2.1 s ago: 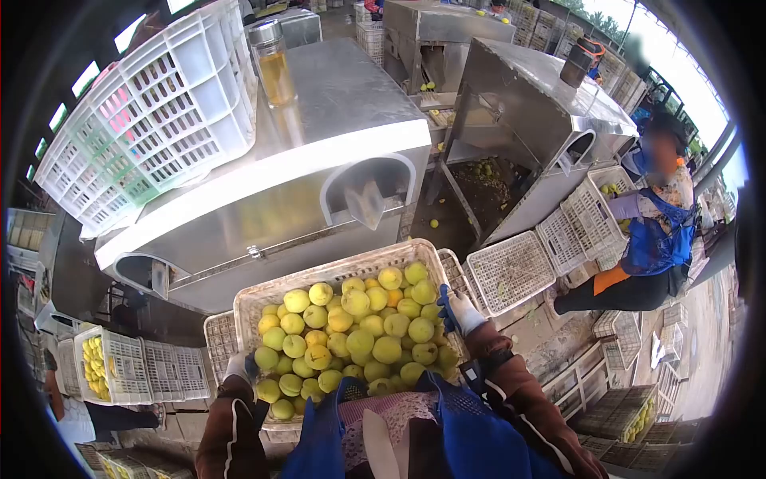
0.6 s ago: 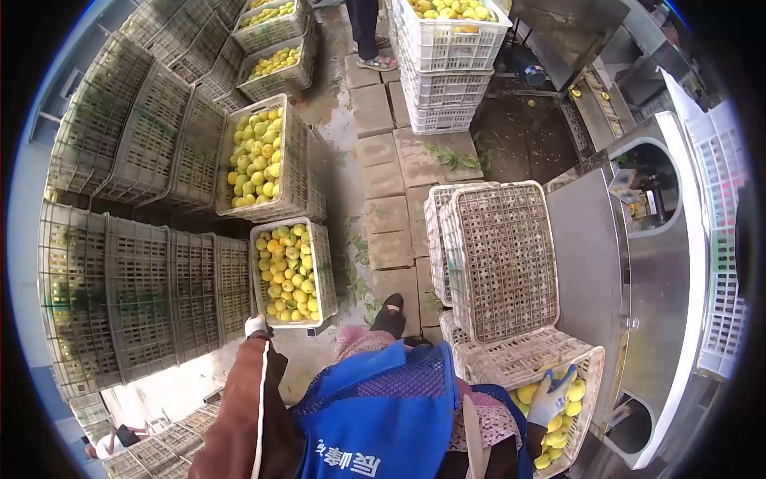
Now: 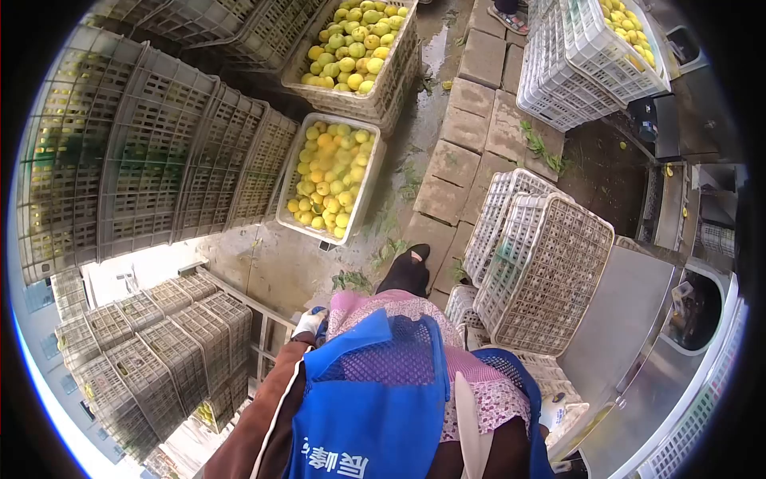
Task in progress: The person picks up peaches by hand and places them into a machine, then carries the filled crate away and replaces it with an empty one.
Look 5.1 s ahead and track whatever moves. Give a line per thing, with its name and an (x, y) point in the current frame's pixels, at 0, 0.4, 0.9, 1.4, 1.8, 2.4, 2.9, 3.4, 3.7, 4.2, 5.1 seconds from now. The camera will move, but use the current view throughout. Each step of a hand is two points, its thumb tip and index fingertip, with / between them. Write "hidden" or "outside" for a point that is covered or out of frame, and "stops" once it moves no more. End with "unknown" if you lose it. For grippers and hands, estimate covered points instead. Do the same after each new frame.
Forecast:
white crate of yellow-orange peaches: (330, 177) (330, 177) (330, 177) (330, 177) (332, 175) (333, 173) (353, 185) (364, 191) (358, 187) (354, 189) (388, 191)
left hand: (324, 312)/(325, 312) (297, 343)/(299, 345) (270, 272)/(281, 277) (309, 245)/(310, 243) (308, 225)/(310, 226) (308, 226)/(309, 228) (308, 223)/(309, 226) (315, 229)/(316, 231) (317, 229)/(316, 232) (311, 224)/(310, 226) (342, 160)/(336, 155)
right hand: (553, 396)/(561, 394) (553, 395)/(561, 394) (570, 383)/(591, 367) (363, 267)/(375, 254) (347, 226)/(360, 224) (372, 142)/(382, 138) (398, 178)/(408, 172) (415, 172)/(431, 165) (403, 157)/(410, 153) (406, 169)/(404, 162) (434, 234)/(449, 235)

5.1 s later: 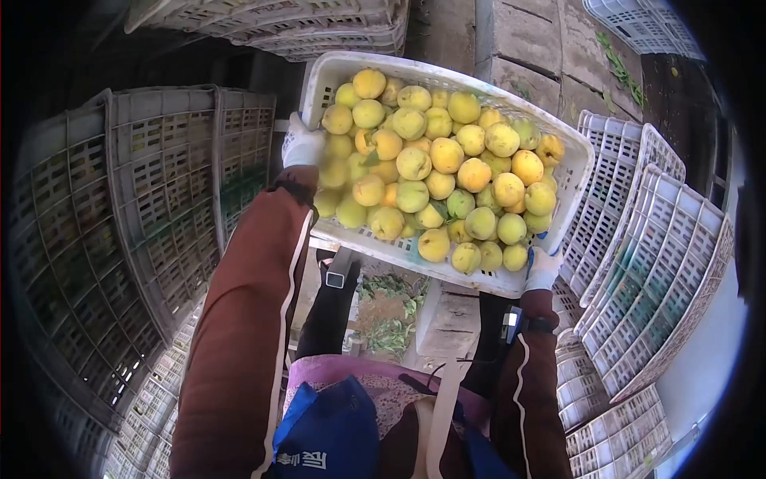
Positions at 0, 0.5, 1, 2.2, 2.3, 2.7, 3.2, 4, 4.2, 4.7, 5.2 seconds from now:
white crate of yellow-orange peaches: (437, 174) (439, 169) (442, 171) (445, 169) (445, 173) (442, 198) (429, 328) hidden hidden hidden hidden
left hand: (323, 128)/(307, 121) (322, 126)/(308, 129) (314, 136)/(305, 137) (319, 141)/(319, 144) (318, 139)/(317, 144) (288, 184)/(282, 187) (158, 284)/(169, 278) unknown
right hand: (533, 246)/(551, 239) (529, 250)/(548, 244) (534, 249)/(551, 246) (563, 206)/(558, 208) (560, 207)/(550, 206) (578, 218)/(563, 227) (626, 453)/(613, 438) unknown

